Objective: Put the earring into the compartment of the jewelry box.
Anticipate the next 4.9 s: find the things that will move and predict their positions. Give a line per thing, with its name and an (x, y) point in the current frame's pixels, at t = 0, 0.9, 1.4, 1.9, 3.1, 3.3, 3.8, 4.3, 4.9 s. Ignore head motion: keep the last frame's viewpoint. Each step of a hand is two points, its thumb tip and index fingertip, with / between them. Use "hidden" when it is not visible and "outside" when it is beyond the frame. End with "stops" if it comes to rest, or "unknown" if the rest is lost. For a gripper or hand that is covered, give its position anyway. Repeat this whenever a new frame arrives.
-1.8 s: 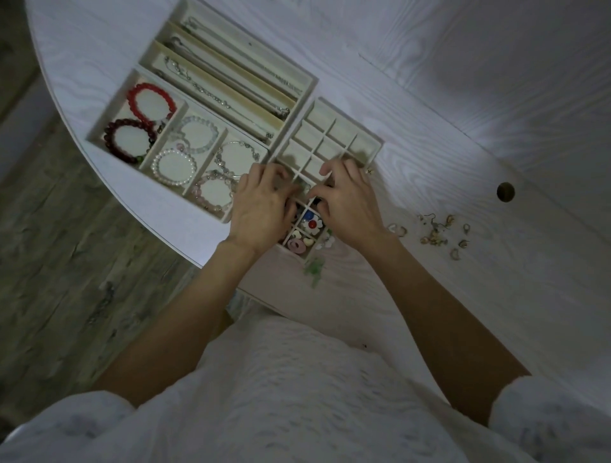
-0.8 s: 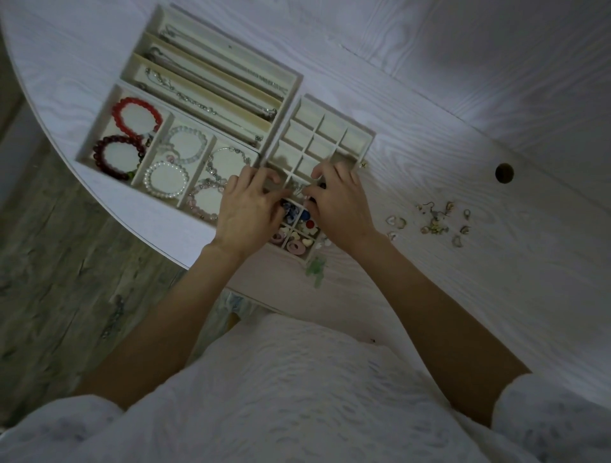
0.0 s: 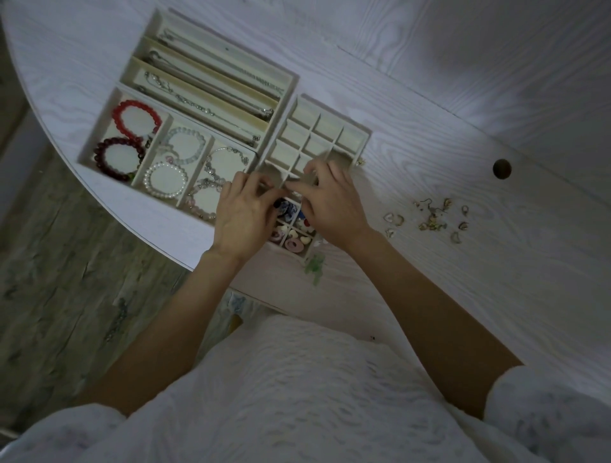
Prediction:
green earring: (314, 262) (314, 262) (320, 271) (346, 250) (272, 206) (258, 198) (257, 197) (260, 193) (262, 198)
left hand: (268, 204)/(280, 189) (263, 227)/(268, 219) (300, 257)/(298, 251) (299, 261)/(302, 254) (226, 210)/(225, 197) (232, 209)/(232, 197) (260, 209)/(246, 207) (251, 203)/(239, 193) (245, 207)/(248, 195)
right hand: (307, 193)/(292, 186) (355, 203)/(346, 193) (331, 270)/(325, 263) (349, 257)/(347, 240) (256, 190)/(246, 177) (285, 174)/(276, 168) (264, 198)/(261, 190) (268, 191)/(262, 180) (273, 195)/(262, 185)

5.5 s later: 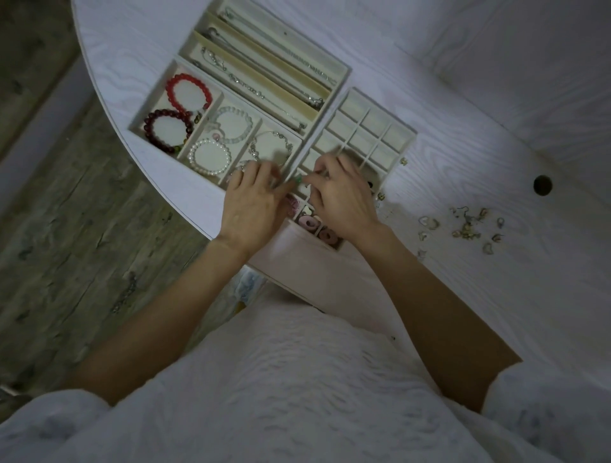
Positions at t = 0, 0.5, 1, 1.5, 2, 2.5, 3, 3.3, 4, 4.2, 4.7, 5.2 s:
green earring: (381, 258) (381, 258) (383, 243) (367, 208) (299, 183) (298, 179) (300, 178) (302, 178) (296, 183) (303, 182) stops
left hand: (287, 194)/(288, 181) (294, 203)/(295, 190) (297, 232)/(299, 206) (285, 217)/(273, 186) (280, 206)/(275, 183) (285, 193)/(288, 188) (296, 188)/(290, 188) (305, 187)/(291, 185) (302, 197)/(298, 194) (294, 198)/(288, 190) (293, 201)/(286, 185) (293, 203)/(294, 187)
right hand: (318, 186)/(313, 182) (385, 218)/(376, 204) (390, 250)/(391, 247) (362, 207)/(361, 204) (322, 171)/(311, 157) (298, 181)/(305, 177) (311, 166)/(313, 165) (312, 166)/(314, 164) (297, 177)/(300, 168) (313, 174)/(314, 169) (319, 184)/(310, 176) (321, 190)/(315, 187)

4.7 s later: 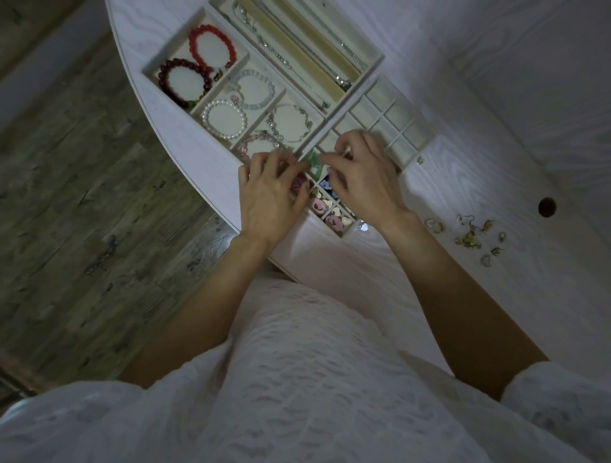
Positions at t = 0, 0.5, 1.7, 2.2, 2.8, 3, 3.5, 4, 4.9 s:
gold hoop earring: (438, 227) (438, 227) (438, 227) (430, 202) (420, 167) (408, 149) (398, 150) (395, 150) (392, 144)
left hand: (304, 180)/(300, 162) (305, 182)/(307, 165) (414, 226)/(426, 217) (418, 221)/(418, 216) (350, 191)/(329, 136) (372, 193)/(340, 125) (373, 202)/(339, 131) (375, 207)/(346, 135) (379, 197)/(344, 133)
right hand: (334, 167)/(325, 157) (335, 174)/(328, 170) (440, 259)/(449, 242) (443, 234)/(440, 225) (414, 168)/(415, 156) (405, 151)/(404, 141) (407, 146)/(407, 149) (403, 149)/(401, 148) (406, 151)/(408, 147)

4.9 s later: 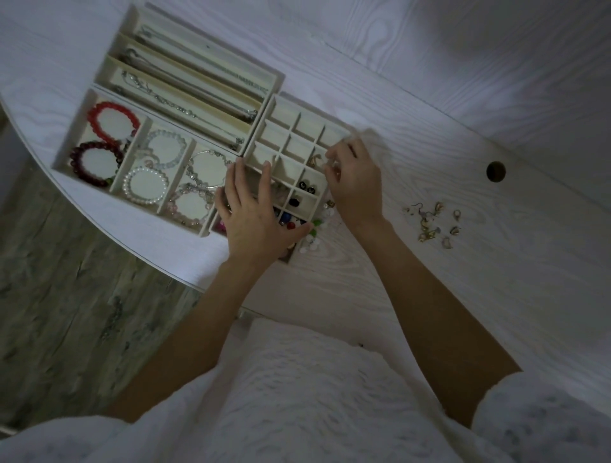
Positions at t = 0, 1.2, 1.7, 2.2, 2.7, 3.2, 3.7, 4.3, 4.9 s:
silver heart earring: hidden (358, 231) (315, 171) (316, 176) (309, 181) stops
silver heart earring: (366, 230) (366, 230) (366, 230) (366, 230) (366, 230) (366, 230) (366, 230) (362, 230) (318, 164)
left hand: (313, 218)/(263, 164) (296, 251)/(291, 236) (313, 235)/(288, 194) (306, 233)/(287, 196) (303, 231)/(290, 197) (303, 232)/(289, 199) (302, 226)/(304, 215) stops
right hand: (329, 163)/(330, 159) (361, 231)/(358, 228) (313, 170)/(314, 168) (322, 175)/(319, 169) (327, 189)/(316, 181) (320, 183)/(307, 177) (384, 254)/(396, 238) (367, 239)/(369, 235) (321, 174)/(313, 164)

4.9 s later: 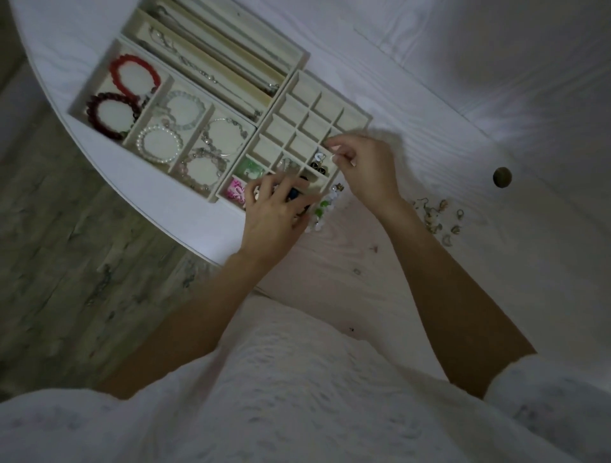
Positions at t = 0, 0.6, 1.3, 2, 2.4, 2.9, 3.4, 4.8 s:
silver heart earring: (331, 149) (332, 159) (328, 162) stops
small pinkish stud earring: (374, 249) (374, 249) (374, 249) (374, 249) (374, 249) (374, 249) (374, 249) (378, 226)
left hand: (310, 202)/(314, 193) (308, 202)/(314, 193) (309, 202)/(314, 192) (309, 202)/(315, 193) (309, 203)/(314, 194) (309, 204)/(315, 192) (335, 225)/(340, 200) (344, 256)/(341, 248)
right hand: (335, 155)/(328, 145) (334, 160)/(333, 157) (341, 152)/(333, 157) (347, 165)/(335, 158) (342, 174)/(340, 176) (343, 172)/(336, 172) (409, 256)/(411, 242) (380, 227)/(377, 225)

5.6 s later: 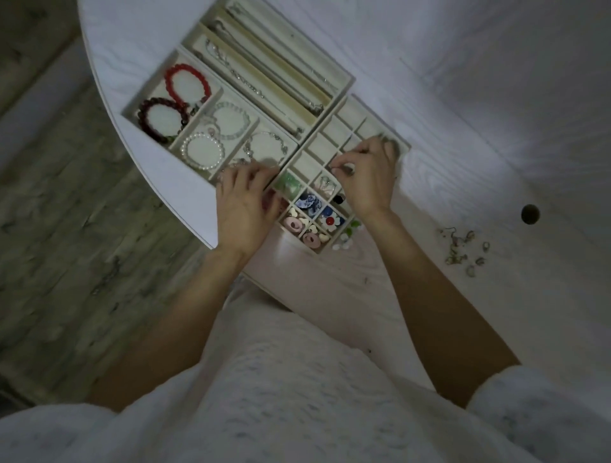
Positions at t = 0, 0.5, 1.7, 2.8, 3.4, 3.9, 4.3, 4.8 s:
small pinkish stud earring: (366, 281) (366, 281) (366, 281) (366, 281) (366, 281) (383, 263) (353, 169) (343, 170)
left hand: (274, 193)/(271, 169) (272, 189)/(271, 167) (270, 189)/(275, 166) (269, 190)/(273, 167) (305, 246)/(302, 219) (296, 238)/(293, 233) (296, 232)/(293, 225) (295, 234)/(293, 225)
right hand: (331, 165)/(333, 159) (344, 163)/(346, 157) (335, 156)/(338, 153) (339, 166)/(336, 161) (370, 283)/(389, 282) (381, 264)/(382, 263) (353, 173)/(353, 161) (345, 166)/(350, 173)

